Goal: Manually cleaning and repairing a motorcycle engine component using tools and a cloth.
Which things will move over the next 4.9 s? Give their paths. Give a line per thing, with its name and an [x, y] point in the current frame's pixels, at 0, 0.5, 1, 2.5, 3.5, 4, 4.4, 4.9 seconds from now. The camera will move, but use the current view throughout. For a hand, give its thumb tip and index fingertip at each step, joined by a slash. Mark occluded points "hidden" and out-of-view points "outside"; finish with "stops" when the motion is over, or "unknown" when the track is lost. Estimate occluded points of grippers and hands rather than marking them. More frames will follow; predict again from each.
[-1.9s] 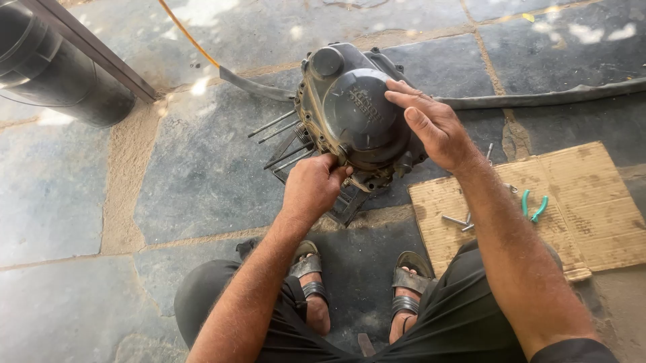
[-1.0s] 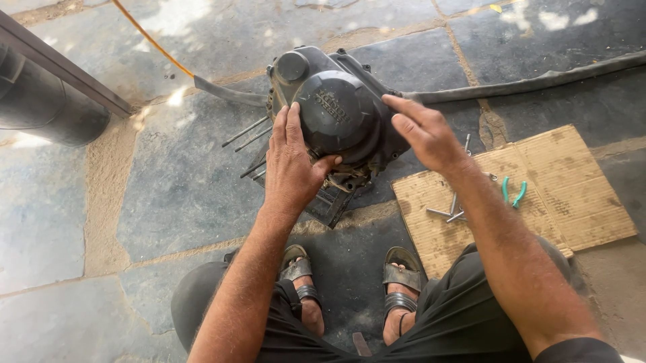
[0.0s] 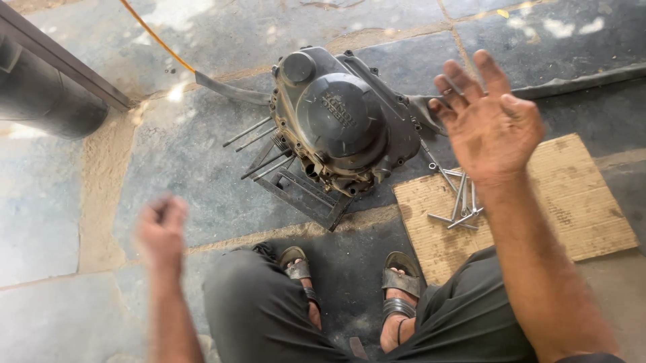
black cloth rag: hidden hidden [193, 234] [287, 253] [248, 225] stops
left hand: [181, 201]/[172, 196] [249, 272]/[248, 266] [203, 278]/[166, 212] [255, 226]/[244, 222] [225, 167]/[198, 150] [291, 163]/[268, 135] [226, 146]/[207, 130] [256, 248]/[239, 235]
right hand: [506, 96]/[476, 61] [532, 92]/[502, 50] [471, 152]/[429, 77] [352, 286]/[296, 224] [497, 60]/[485, 59] [459, 119]/[459, 106] [485, 108]/[486, 95] [598, 115]/[604, 106]

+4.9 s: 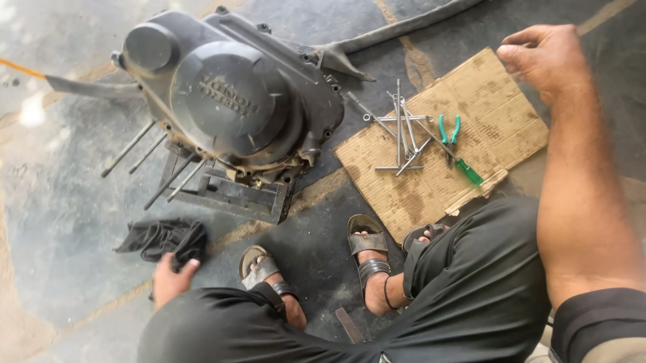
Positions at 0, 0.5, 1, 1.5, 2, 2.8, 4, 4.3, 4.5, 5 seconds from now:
black cloth rag: [170, 240] [160, 259] [178, 352] [220, 342] outside outside [329, 356] [297, 315] [314, 229] [274, 242]
left hand: [196, 261]/[172, 253] [203, 266]/[195, 261] [109, 276]/[95, 288] [126, 268]/[125, 254] [177, 260]/[161, 259] [172, 267]/[165, 255] [301, 289]/[321, 270] [277, 258]/[286, 245] [302, 258]/[284, 239] [306, 263]/[279, 238]
right hand: [502, 50]/[506, 40] [465, 74]/[472, 59] [454, 56]/[452, 45] outside [428, 24]/[408, 61] [410, 61]/[404, 68] [349, 276]/[329, 259] [353, 264]/[359, 253] [370, 190]/[360, 180] [285, 172]/[293, 176]

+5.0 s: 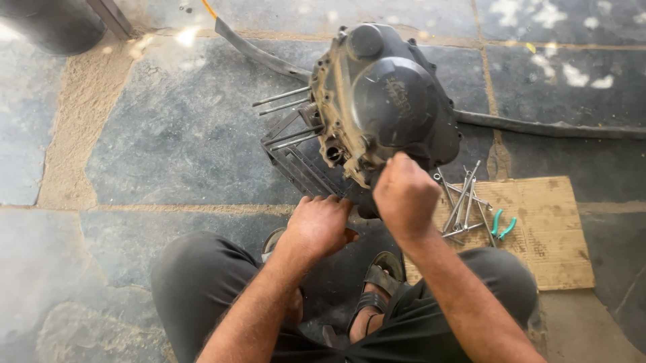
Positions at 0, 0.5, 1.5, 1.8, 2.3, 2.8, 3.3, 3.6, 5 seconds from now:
black cloth rag: [365, 197] [366, 231] [391, 210] [388, 203] [373, 198] [380, 195] [361, 199] [374, 188] [413, 177]
left hand: [356, 241]/[343, 212] [339, 242]/[326, 194] [392, 191]/[391, 185] [358, 166]/[353, 168] [346, 161]/[344, 164] [350, 100]/[347, 106] [324, 93]/[321, 98] [339, 111]/[335, 115] [397, 149]/[407, 148]
right hand: [389, 158]/[392, 165] [381, 220]/[379, 212] [403, 206]/[417, 187] [439, 156]/[444, 153] [393, 159]/[399, 163] [410, 153]/[414, 160] [380, 156]/[382, 151] [405, 154]/[409, 152] [368, 82]/[352, 93]

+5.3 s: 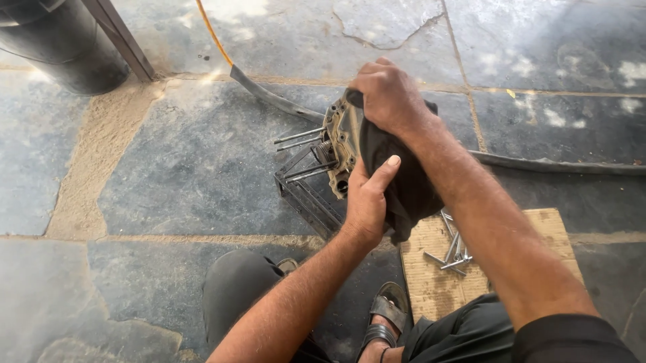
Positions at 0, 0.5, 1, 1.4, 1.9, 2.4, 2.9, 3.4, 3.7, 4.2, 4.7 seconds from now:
black cloth rag: [404, 182] [395, 190] [410, 191] [422, 175] [410, 185] [405, 136] [465, 192] [407, 209] [408, 234] [443, 218] [439, 205]
left hand: [394, 158]/[390, 145] [391, 170]/[387, 151] [404, 180]/[399, 156] [425, 202]/[416, 178] [399, 181]/[396, 158] [395, 189]/[387, 171] [451, 211]/[447, 189] [398, 201]/[406, 184] [416, 214]/[422, 193] [421, 218]/[405, 217] [441, 260]/[439, 215]
right hand: [358, 83]/[354, 93] [339, 113]/[341, 117] [352, 116]/[350, 111] [405, 98]/[389, 95] [364, 136]/[358, 115] [349, 149]/[349, 135] [492, 164]/[501, 143] [430, 193]/[438, 183] [412, 243]/[398, 222] [478, 211]/[470, 201] [440, 204]/[444, 186]

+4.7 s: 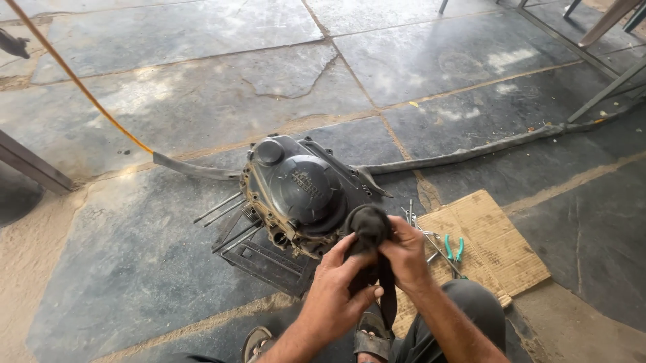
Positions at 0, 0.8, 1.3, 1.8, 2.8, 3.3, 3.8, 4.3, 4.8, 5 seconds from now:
black cloth rag: [369, 242] [373, 285] [362, 281] [360, 284] [357, 296] [359, 278] [367, 276] [374, 324] [321, 304] [332, 297]
flat metal scraper blade: hidden hidden hidden hidden hidden hidden hidden [304, 113] [262, 118] [268, 118]
left hand: [382, 294]/[368, 252] [354, 307]/[354, 272] [347, 304]/[335, 272] [344, 309]/[337, 275] [337, 319]/[333, 286] [346, 296]/[338, 274] [348, 294]/[343, 273] [359, 335]/[356, 320] [372, 337]/[369, 318] [371, 335]/[368, 316]
right hand: [374, 239]/[372, 223] [524, 132]/[504, 123] [475, 124]/[511, 99] [470, 121]/[519, 102] unknown

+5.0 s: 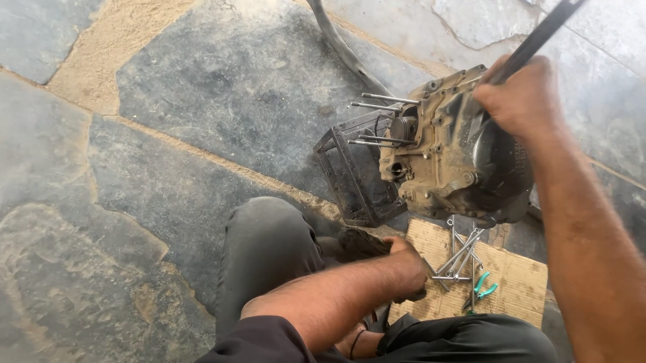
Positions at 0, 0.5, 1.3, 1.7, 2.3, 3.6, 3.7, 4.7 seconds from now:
black cloth rag: [363, 244] [373, 247] [370, 249] [361, 246] [422, 270] [451, 202] [433, 199] [389, 235]
flat metal scraper blade: [525, 52] [510, 57] [466, 79] [456, 115] [566, 224] [592, 261] [593, 258] [640, 237]
left hand: [378, 298]/[381, 281] [352, 276]/[357, 261] [389, 290]/[392, 264] [393, 294]/[395, 265] [398, 264]/[404, 254] [417, 197]/[432, 155] [398, 198]/[413, 162] [424, 155]/[398, 158]
right hand: [483, 94]/[481, 87] [480, 95]/[484, 91] [454, 113]/[456, 110] [451, 153]/[455, 155] [530, 223]/[532, 214] [572, 244]/[584, 241] [572, 241]/[579, 240] [645, 232]/[641, 216]

